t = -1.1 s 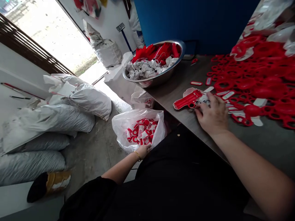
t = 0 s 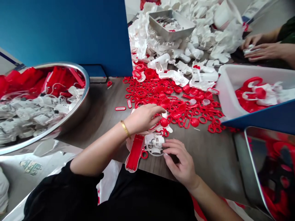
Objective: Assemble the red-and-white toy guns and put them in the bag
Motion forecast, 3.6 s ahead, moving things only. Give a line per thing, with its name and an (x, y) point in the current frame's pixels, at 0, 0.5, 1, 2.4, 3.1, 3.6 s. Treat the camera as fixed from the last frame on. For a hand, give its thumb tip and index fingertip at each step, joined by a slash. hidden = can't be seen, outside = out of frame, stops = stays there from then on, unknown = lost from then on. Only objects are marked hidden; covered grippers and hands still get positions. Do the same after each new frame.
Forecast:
small translucent white cap: (193, 101) (193, 101) (193, 101) (193, 101) (175, 113) (152, 127)
left hand: (160, 117)/(163, 114) (165, 120)/(168, 119) (170, 123)/(171, 117) (152, 96)/(153, 92) (198, 102)/(195, 96) (156, 124)/(150, 125)
right hand: (166, 155)/(164, 154) (168, 154)/(167, 153) (168, 159)/(168, 157) (158, 139)/(157, 138) (162, 142)/(161, 140) (162, 142)/(162, 140)

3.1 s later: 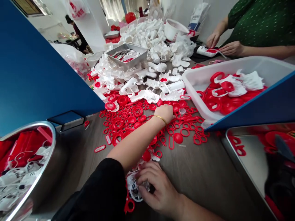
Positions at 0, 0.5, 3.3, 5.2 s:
small translucent white cap: (149, 141) (122, 176) hidden outside
left hand: (174, 115)/(170, 109) (123, 172)/(120, 172) outside outside
right hand: (141, 187)/(138, 186) (137, 190)/(134, 191) unknown

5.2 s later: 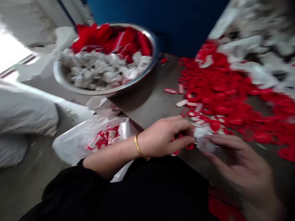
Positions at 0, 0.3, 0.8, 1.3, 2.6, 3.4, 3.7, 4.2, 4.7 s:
red-and-white toy gun body with mechanism: (196, 134) (196, 134) (196, 134) (204, 137) (205, 138) (204, 138) (204, 138) (204, 136) (201, 135)
small translucent white cap: (206, 145) (239, 151) (252, 149) (217, 147) (213, 147) (214, 148) (211, 147) (221, 149) (221, 149)
left hand: (199, 142)/(195, 144) (232, 149)/(229, 150) (238, 154)/(241, 156) (208, 150)/(217, 131) (206, 147)/(212, 130) (205, 149)/(213, 130) (211, 154)/(219, 129) (201, 147)/(206, 143) (202, 146)/(205, 143)
right hand: (204, 151)/(210, 140) (227, 155)/(237, 147) (244, 147)/(245, 152) (217, 149)/(217, 154) (216, 154)/(214, 158) (218, 153)/(217, 155) (216, 153)/(216, 154) (217, 138)/(219, 134) (218, 153)/(218, 155)

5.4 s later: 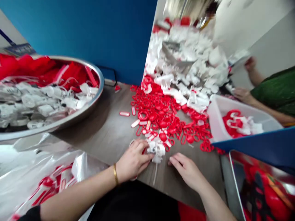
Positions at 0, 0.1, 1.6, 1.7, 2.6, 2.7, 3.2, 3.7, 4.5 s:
red-and-white toy gun body with mechanism: (150, 151) (152, 150) (154, 150) (154, 150) (149, 157) (148, 157) (147, 155) (160, 155) (165, 180)
white vented gun shell half: hidden hidden (164, 124) (163, 141) (158, 148) (158, 148) (156, 147) (155, 164) (158, 191)
left hand: (149, 159)/(155, 156) (151, 158)/(157, 157) (168, 141)/(162, 115) (157, 154)/(156, 129) (150, 157)/(152, 141) (151, 157)/(152, 140) (150, 156)/(153, 138) (161, 184)/(149, 150) (160, 212)/(144, 175)
right hand: (167, 159)/(167, 166) (170, 150)/(171, 158) (175, 169)/(171, 156) (178, 154)/(176, 135) (163, 156)/(161, 142) (162, 156)/(160, 143) (169, 160)/(169, 163) (164, 176)/(160, 160) (175, 212)/(171, 166)

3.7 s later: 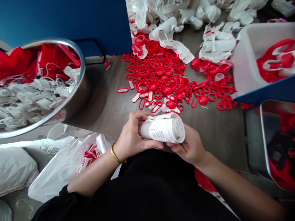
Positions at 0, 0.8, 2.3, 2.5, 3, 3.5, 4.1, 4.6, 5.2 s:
red-and-white toy gun body with mechanism: (160, 123) (166, 146) (161, 128) (150, 126) (164, 128) (173, 146) (137, 119) (124, 133) (143, 137)
white vented gun shell half: (158, 133) (160, 156) (153, 128) (143, 121) (162, 131) (175, 152) (129, 117) (119, 130) (139, 140)
left hand: (165, 150)/(147, 121) (165, 173)/(144, 144) (152, 150)/(152, 130) (141, 142)/(151, 130) (159, 149)/(155, 128) (174, 172)/(172, 134) (123, 113)/(129, 93) (110, 124)/(127, 102) (146, 156)/(145, 114)
right hand: (167, 143)/(164, 128) (179, 173)/(172, 132) (178, 153)/(167, 141) (176, 156)/(167, 134) (192, 154)/(182, 121) (172, 135)/(172, 134) (154, 93)/(149, 86) (163, 121)/(166, 128) (154, 154)/(159, 136)

